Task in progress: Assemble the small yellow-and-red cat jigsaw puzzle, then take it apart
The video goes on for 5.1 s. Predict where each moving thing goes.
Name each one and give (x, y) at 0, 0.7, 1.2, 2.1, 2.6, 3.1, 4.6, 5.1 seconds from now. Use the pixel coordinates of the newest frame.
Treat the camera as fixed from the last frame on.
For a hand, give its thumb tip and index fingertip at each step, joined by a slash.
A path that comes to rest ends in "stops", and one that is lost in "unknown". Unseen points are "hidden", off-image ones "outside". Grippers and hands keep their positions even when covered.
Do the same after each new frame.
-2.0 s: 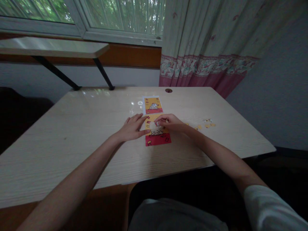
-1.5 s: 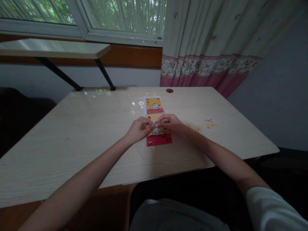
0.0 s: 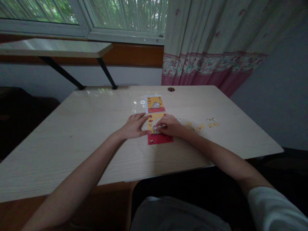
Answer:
white puzzle piece with red and black markings: (158, 128) (156, 130) (156, 130) (156, 128) (156, 128) (156, 125) (179, 118) hidden
right hand: (157, 129)/(157, 127) (159, 132)/(155, 131) (158, 131)/(156, 132) (156, 131)/(157, 127) (155, 130)/(156, 126) (154, 130)/(154, 125) (179, 120)/(177, 120) (179, 121)/(175, 121)

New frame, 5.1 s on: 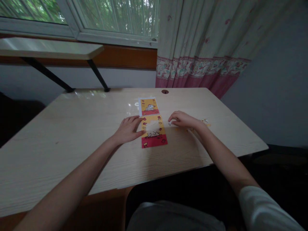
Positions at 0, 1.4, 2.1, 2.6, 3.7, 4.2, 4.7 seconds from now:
white puzzle piece with black lines: (171, 123) (156, 128) (160, 120) (171, 121) stops
yellow puzzle piece: (178, 129) (178, 129) (178, 129) (178, 129) (178, 129) (156, 121) (149, 124)
right hand: (172, 123)/(169, 123) (152, 130)/(151, 130) (162, 121)/(161, 120) (181, 125)/(179, 125) (185, 131)/(180, 131) (157, 122)/(154, 121) (152, 125)/(150, 125)

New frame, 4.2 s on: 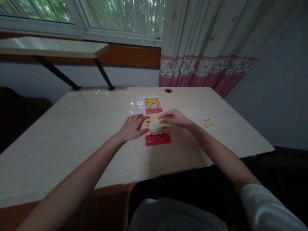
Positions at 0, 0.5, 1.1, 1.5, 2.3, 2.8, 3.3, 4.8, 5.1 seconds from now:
yellow puzzle piece: (159, 119) (153, 123) stops
right hand: (160, 121)/(158, 119) (156, 123)/(153, 123) (151, 126)/(150, 128) (151, 127)/(150, 128) (183, 111)/(181, 111) (186, 113)/(184, 114) (185, 114)/(182, 114) (186, 112)/(185, 112) (183, 116)/(182, 115)

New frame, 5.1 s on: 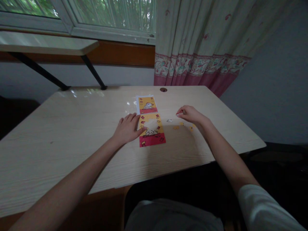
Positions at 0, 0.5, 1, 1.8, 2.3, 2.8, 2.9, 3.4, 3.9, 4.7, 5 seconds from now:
left hand: (146, 128)/(140, 116) (146, 128)/(141, 116) (133, 121)/(130, 115) (120, 114)/(116, 115) (121, 115)/(117, 114) (120, 115)/(118, 114) (121, 115)/(117, 114) (120, 116)/(117, 114) (121, 115)/(120, 115) (146, 126)/(147, 127) (148, 126)/(149, 128)
right hand: (178, 115)/(178, 115) (179, 116)/(177, 115) (181, 116)/(181, 115) (174, 117)/(174, 117) (171, 121)/(166, 121) (173, 120)/(168, 120) (173, 120)/(169, 120) (170, 123)/(171, 121) (172, 123)/(171, 121) (174, 125)/(169, 124) (172, 124)/(167, 123)

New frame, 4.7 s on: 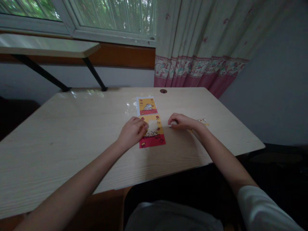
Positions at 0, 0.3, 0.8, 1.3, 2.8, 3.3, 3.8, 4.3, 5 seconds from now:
white puzzle piece with black lines: (170, 125) (169, 124) (155, 125) (153, 123) (153, 129) stops
left hand: (146, 127)/(147, 128) (148, 127)/(149, 129) (153, 129)/(153, 129) (148, 126)/(149, 128) (138, 127)/(143, 124) stops
right hand: (174, 127)/(169, 125) (171, 125)/(167, 124) (156, 126)/(158, 124) (157, 125)/(155, 121) (154, 131)/(154, 129) (153, 136)/(150, 133) (158, 131)/(152, 128) (187, 110)/(185, 111) (182, 117)/(182, 116)

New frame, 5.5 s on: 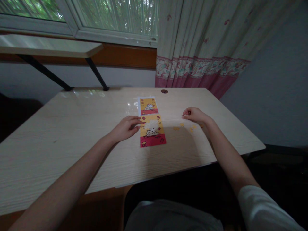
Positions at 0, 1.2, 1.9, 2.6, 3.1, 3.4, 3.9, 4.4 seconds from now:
white puzzle piece with red and black markings: (183, 116) (183, 116) (177, 110) (152, 125) stops
right hand: (183, 117)/(184, 116) (183, 118)/(184, 116) (178, 109)/(178, 109) (152, 126)/(151, 125) (152, 125)/(152, 125) (152, 126)/(151, 126) (167, 113)/(165, 114) (202, 110)/(202, 111)

